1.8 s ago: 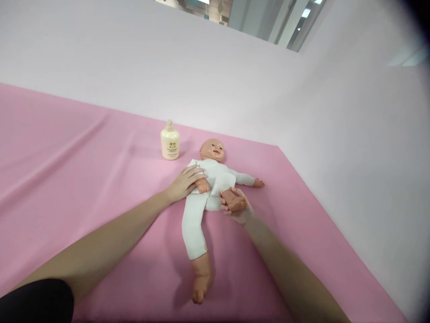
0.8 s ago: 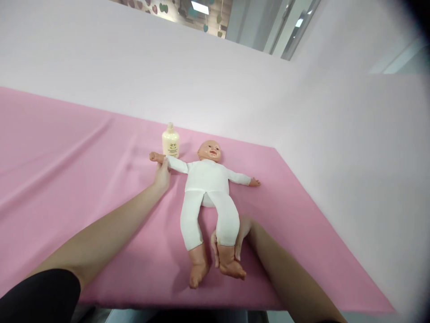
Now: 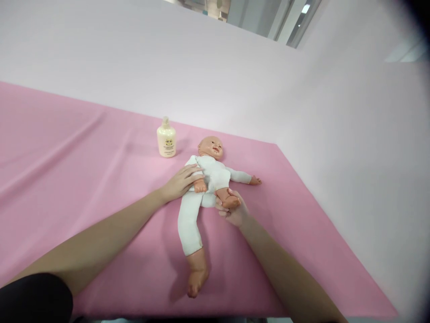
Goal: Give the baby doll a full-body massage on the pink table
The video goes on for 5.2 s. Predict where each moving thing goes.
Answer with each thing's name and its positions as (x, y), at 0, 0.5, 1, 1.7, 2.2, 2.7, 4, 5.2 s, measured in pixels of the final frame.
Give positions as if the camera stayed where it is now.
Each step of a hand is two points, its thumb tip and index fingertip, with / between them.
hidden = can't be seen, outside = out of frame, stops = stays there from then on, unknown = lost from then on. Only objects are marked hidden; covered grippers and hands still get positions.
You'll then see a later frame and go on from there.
right hand: (227, 189)/(216, 195) (241, 227)/(218, 229) (258, 236)/(231, 239) (230, 186)/(223, 195) unknown

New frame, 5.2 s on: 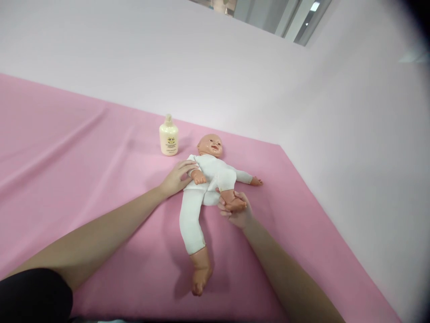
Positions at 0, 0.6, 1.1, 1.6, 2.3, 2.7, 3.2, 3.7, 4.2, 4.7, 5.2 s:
left hand: (194, 177)/(199, 168) (185, 163)/(182, 153) (169, 153)/(170, 148) (196, 179)/(199, 168) (177, 157)/(173, 150) (170, 156)/(167, 156) (184, 163)/(180, 152) (195, 179)/(203, 177) (184, 163)/(183, 153) (172, 157)/(171, 153) (188, 167)/(189, 158)
right hand: (233, 192)/(218, 191) (245, 215)/(217, 213) (249, 263)/(213, 262) (245, 199)/(227, 201) (243, 221)/(221, 220) (247, 260)/(218, 258) (255, 239)/(226, 235) (231, 190)/(221, 194) (239, 211)/(220, 215) unknown

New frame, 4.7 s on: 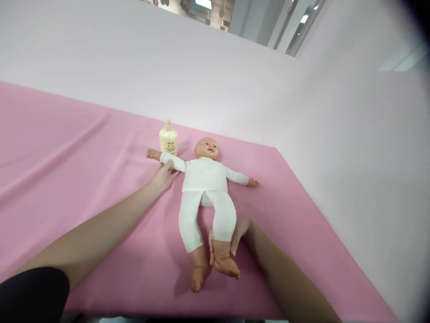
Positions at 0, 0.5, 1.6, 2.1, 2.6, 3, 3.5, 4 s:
left hand: (171, 160)/(170, 156) (186, 169)/(187, 161) (158, 154)/(164, 153) (192, 178)/(193, 167) (195, 183)/(201, 179) (172, 158)/(169, 151) (176, 161)/(173, 152) (195, 183)/(202, 181)

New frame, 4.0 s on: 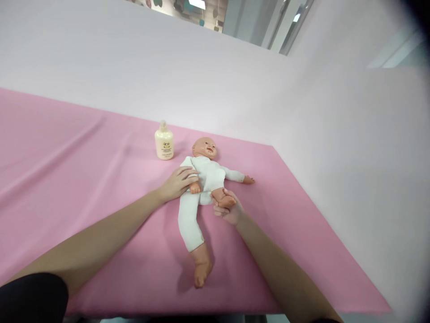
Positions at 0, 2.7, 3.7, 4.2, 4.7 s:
left hand: (192, 183)/(200, 181) (182, 214)/(199, 223) (187, 228)/(207, 243) (190, 263)/(207, 277) (184, 226)/(179, 256)

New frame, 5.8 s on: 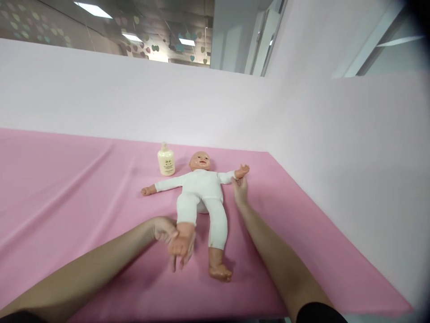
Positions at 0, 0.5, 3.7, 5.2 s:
left hand: (189, 218)/(193, 229) (174, 210)/(174, 226) (177, 194)/(179, 211) unknown
right hand: (230, 178)/(238, 168) (234, 177)/(242, 169) (217, 189)/(218, 179) (239, 178)/(248, 170)

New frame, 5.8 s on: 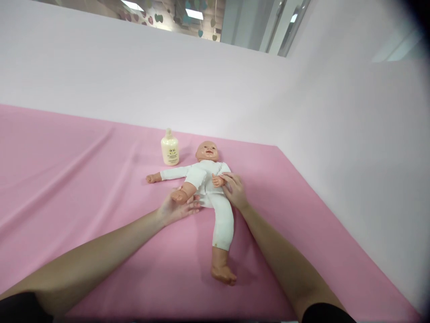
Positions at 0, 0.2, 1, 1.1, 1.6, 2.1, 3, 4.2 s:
left hand: (184, 185)/(193, 195) (187, 187)/(196, 195) (174, 242)/(187, 252) (175, 237)/(188, 248) (184, 190)/(190, 204) (180, 198)/(188, 218) (184, 202)/(196, 209) (174, 270)/(190, 267)
right hand: (224, 184)/(220, 176) (225, 185)/(217, 179) (248, 172)/(256, 165) (251, 172)/(256, 166) (224, 184)/(224, 175) (231, 178)/(235, 167) (227, 181)/(229, 172) unknown

